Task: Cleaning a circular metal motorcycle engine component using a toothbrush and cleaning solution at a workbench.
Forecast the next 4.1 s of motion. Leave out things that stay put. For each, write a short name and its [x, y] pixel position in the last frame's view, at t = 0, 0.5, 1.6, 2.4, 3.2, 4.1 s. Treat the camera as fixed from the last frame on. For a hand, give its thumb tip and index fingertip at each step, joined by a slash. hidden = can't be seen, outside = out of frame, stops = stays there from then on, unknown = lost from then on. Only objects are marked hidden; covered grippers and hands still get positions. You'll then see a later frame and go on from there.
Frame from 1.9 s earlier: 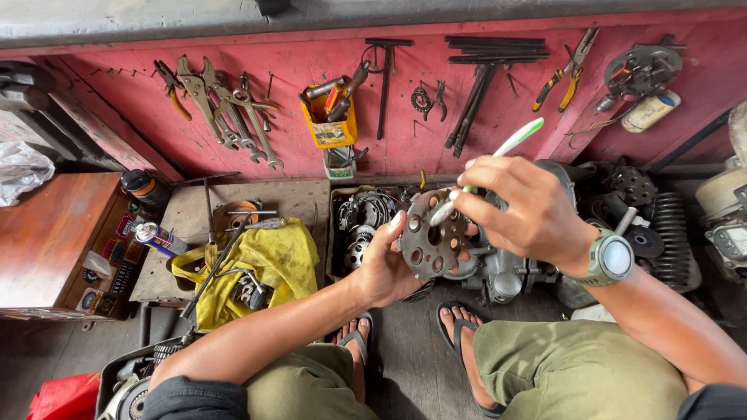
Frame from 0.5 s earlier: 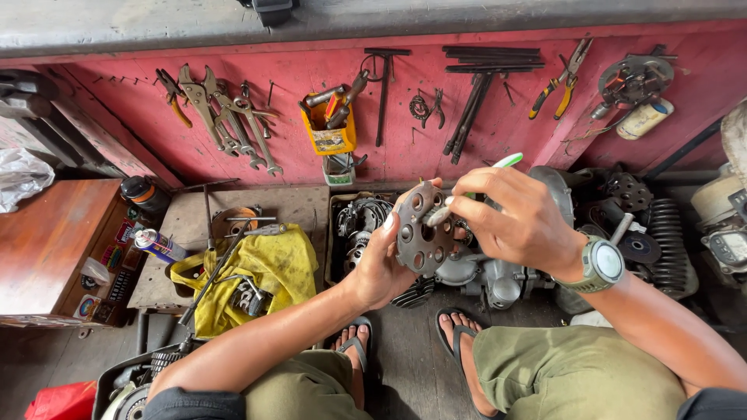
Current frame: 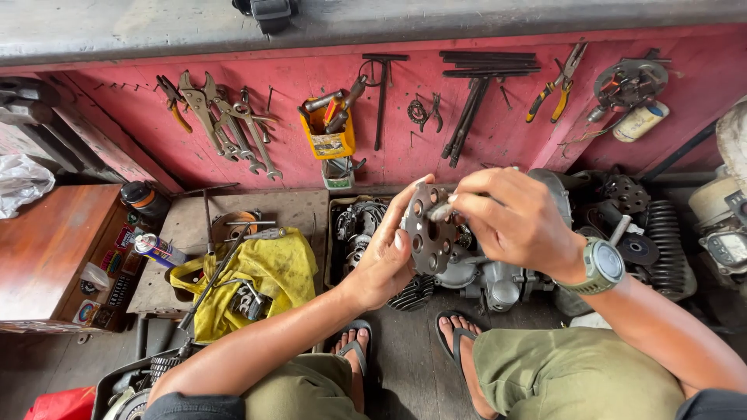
white and green toothbrush: [467, 199] [483, 207] [489, 222] [480, 223] hidden hidden
left hand: [397, 230]/[424, 179] [417, 254]/[432, 174] [431, 259]/[431, 180] [436, 257]/[437, 183] [421, 251]/[426, 180] [439, 261]/[438, 187]
right hand: [465, 206]/[454, 205] [469, 202]/[459, 194] [461, 209]/[450, 189] [460, 215]/[453, 199] [457, 219]/[445, 209] [457, 225]/[453, 220]

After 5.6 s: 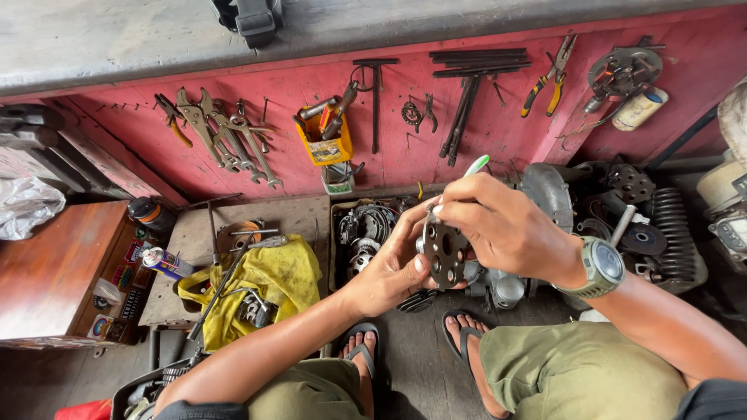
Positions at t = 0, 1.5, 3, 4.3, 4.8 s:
round perforated metal clutch plate: [445, 246] [409, 235] [395, 230] stops
white and green toothbrush: [459, 189] [474, 206] [464, 191] [479, 182] [468, 194]
left hand: [428, 258]/[441, 198] [357, 205]/[437, 192] [347, 198]/[426, 194] [356, 205]/[415, 189] [351, 194]/[413, 185]
right hand: [453, 214]/[436, 213] [460, 199]/[454, 190] [465, 224]/[428, 251] [465, 213]/[435, 238] [453, 235]/[420, 257]

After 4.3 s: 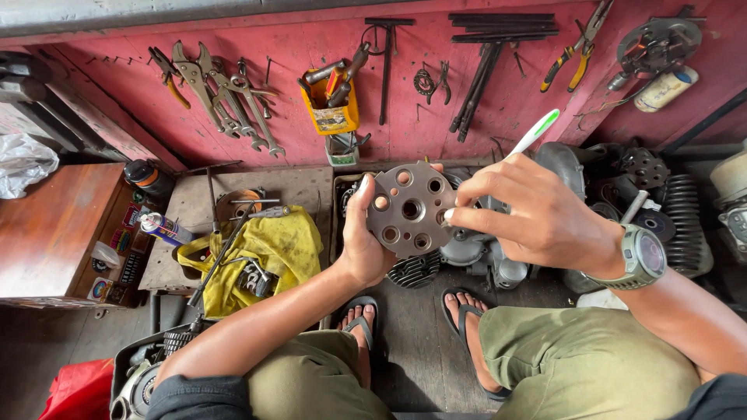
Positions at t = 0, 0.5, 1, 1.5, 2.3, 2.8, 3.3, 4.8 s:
round perforated metal clutch plate: [411, 210] [410, 204] [412, 204] [408, 200] [423, 203] [429, 207] stops
white and green toothbrush: [505, 161] [492, 173] [504, 161] [496, 167] [482, 186] [489, 184] [493, 198] [500, 191]
left hand: [370, 180]/[431, 165] [364, 168]/[431, 161] [363, 168]/[431, 159] [357, 166]/[431, 162] [370, 162]/[449, 168] [376, 167]/[456, 177] [381, 174]/[437, 158] [391, 183]/[449, 162]
right hand: [487, 194]/[453, 218] [472, 216]/[435, 238] [487, 193]/[443, 213] [471, 206]/[440, 224] [453, 222]/[420, 240] [452, 229]/[428, 250] [447, 240]/[426, 241] [464, 213]/[452, 211]

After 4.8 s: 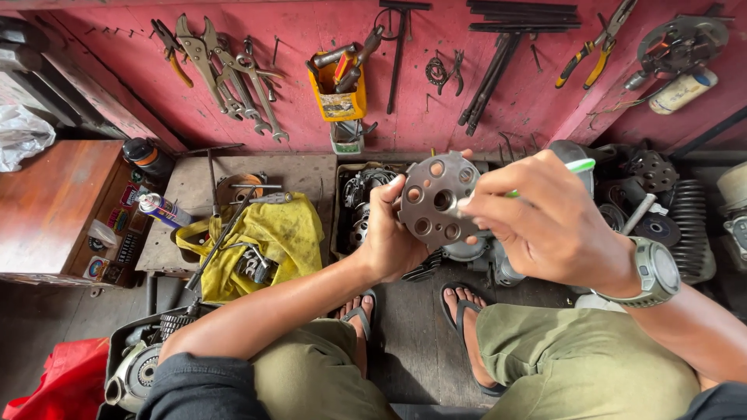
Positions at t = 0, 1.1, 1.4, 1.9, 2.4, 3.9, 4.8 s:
round perforated metal clutch plate: [442, 199] [458, 238] [459, 243] stops
white and green toothbrush: [522, 189] [499, 182] [492, 175] [494, 164] stops
left hand: [404, 175]/[465, 156] [443, 196]/[493, 218] [447, 201]/[492, 229] [444, 203]/[494, 238] [452, 211]/[497, 235] [451, 212]/[496, 254] [446, 205]/[493, 237]
right hand: [482, 210]/[469, 207] [462, 238]/[433, 239] [468, 233]/[435, 238] [473, 218]/[437, 221] [483, 210]/[440, 218] [478, 218]/[440, 219] [474, 228]/[442, 223]

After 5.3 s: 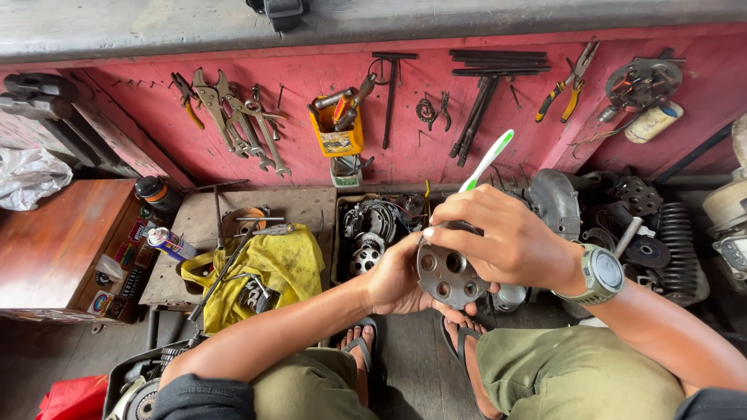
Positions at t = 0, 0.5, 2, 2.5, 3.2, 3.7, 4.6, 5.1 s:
right hand: [457, 227]/[427, 235] [452, 240]/[425, 251] [458, 237]/[425, 249] [456, 232]/[431, 239] [458, 235]/[430, 246] [457, 234]/[433, 243] [453, 236]/[432, 243] [448, 246]/[427, 251]

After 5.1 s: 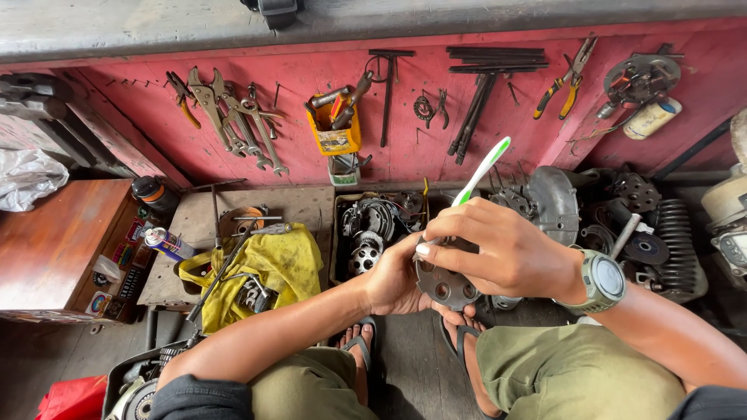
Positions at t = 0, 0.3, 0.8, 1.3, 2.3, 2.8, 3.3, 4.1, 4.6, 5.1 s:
round perforated metal clutch plate: [449, 267] [450, 267] [450, 268] [452, 269] [449, 268] [452, 269] [452, 268] [447, 251] [448, 253] [450, 257]
white and green toothbrush: [465, 194] [464, 193] [469, 191] [472, 188] [466, 191] [473, 185] [472, 184] [484, 177] stops
left hand: [428, 231]/[479, 258] [428, 230]/[480, 258] [429, 229]/[482, 260] [433, 232]/[483, 264] [427, 232]/[476, 259] [431, 234]/[476, 260] [433, 233]/[481, 262] [425, 222]/[475, 243] stops
right hand: [447, 247]/[426, 252] [445, 246]/[425, 253] [447, 246]/[425, 254] [453, 236]/[431, 245] [442, 253]/[426, 254] [450, 245]/[429, 245] [454, 239]/[430, 245] [460, 212]/[439, 217] [452, 220]/[433, 224] [460, 212]/[438, 220]

